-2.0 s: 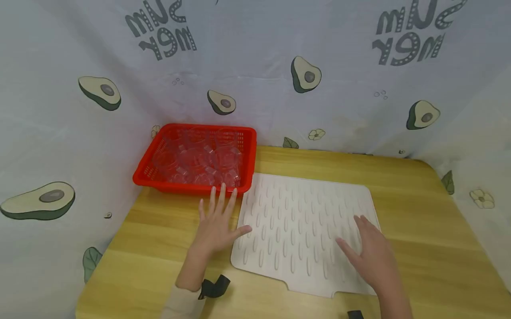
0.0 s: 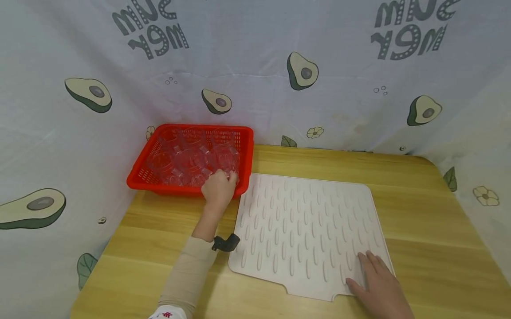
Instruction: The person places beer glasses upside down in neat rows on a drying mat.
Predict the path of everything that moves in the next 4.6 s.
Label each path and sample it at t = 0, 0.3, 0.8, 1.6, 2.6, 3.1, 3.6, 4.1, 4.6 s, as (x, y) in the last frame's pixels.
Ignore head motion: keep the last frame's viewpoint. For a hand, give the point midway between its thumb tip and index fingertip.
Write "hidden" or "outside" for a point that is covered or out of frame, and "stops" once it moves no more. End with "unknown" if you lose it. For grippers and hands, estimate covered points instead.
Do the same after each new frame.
clear beer mug: (225, 165) (224, 165) (224, 163) (222, 156) (250, 162) (269, 169) (283, 177) (293, 185) (302, 194)
left hand: (238, 180) (235, 177) (230, 172) (221, 164) (242, 171) (257, 174) (269, 182) (278, 189) (288, 196)

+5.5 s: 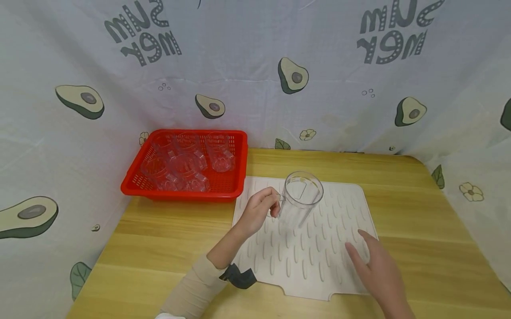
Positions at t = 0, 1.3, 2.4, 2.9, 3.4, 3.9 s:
clear beer mug: (300, 200) (301, 203) (310, 213) (317, 220) (315, 227) (314, 231)
left hand: (286, 202) (287, 205) (295, 217) (302, 232) (300, 240) (300, 241)
right hand: (364, 240) (321, 220) (325, 203) (339, 199) (336, 203) (332, 208)

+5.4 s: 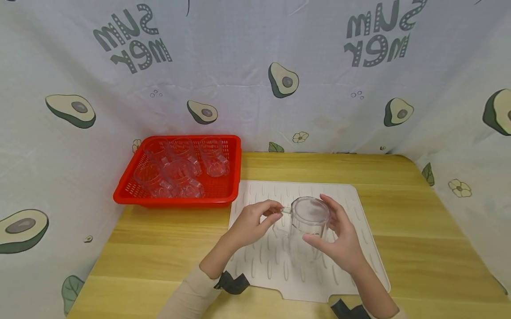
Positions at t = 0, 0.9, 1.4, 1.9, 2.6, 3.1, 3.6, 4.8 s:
clear beer mug: (307, 228) (319, 225) (329, 215) (336, 201) (340, 189) (340, 186) stops
left hand: (292, 215) (305, 212) (317, 203) (325, 190) (330, 178) (331, 176) (330, 174) (306, 187)
right hand: (325, 217) (336, 216) (346, 208) (353, 194) (357, 182) (357, 179) (360, 177) (365, 213)

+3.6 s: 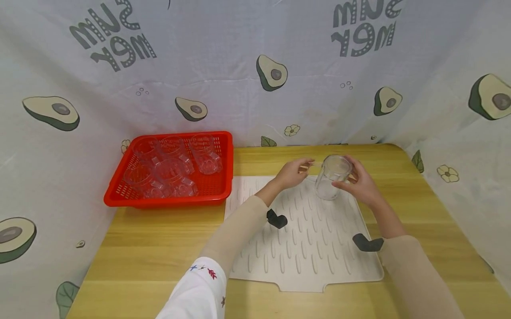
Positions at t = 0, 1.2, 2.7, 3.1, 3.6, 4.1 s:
left hand: (322, 167) (299, 181) (212, 179) (195, 181) (198, 185) (193, 183)
right hand: (351, 168) (357, 203) (357, 240) (353, 247) stops

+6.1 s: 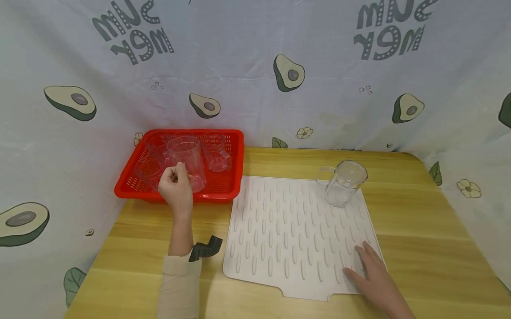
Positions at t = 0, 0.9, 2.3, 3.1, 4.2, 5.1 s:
clear beer mug: (188, 164) (215, 162) (245, 163) (279, 178) (299, 196) (303, 201)
left hand: (190, 169) (206, 171) (227, 172) (258, 181) (278, 197) (282, 200)

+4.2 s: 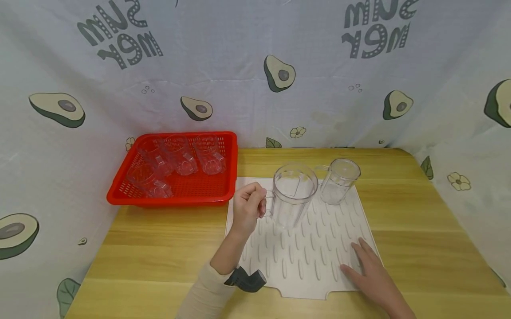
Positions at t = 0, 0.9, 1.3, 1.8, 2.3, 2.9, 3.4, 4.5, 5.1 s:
clear beer mug: (292, 195) (296, 200) (294, 200) (293, 202) (292, 202) (300, 201) hidden (308, 226) (303, 231)
left hand: (271, 197) (275, 200) (274, 200) (272, 201) (271, 200) (282, 206) (288, 214) (291, 235) (287, 224)
right hand: (357, 258) (351, 235) (336, 222) (317, 221) (313, 223) (320, 219) unknown

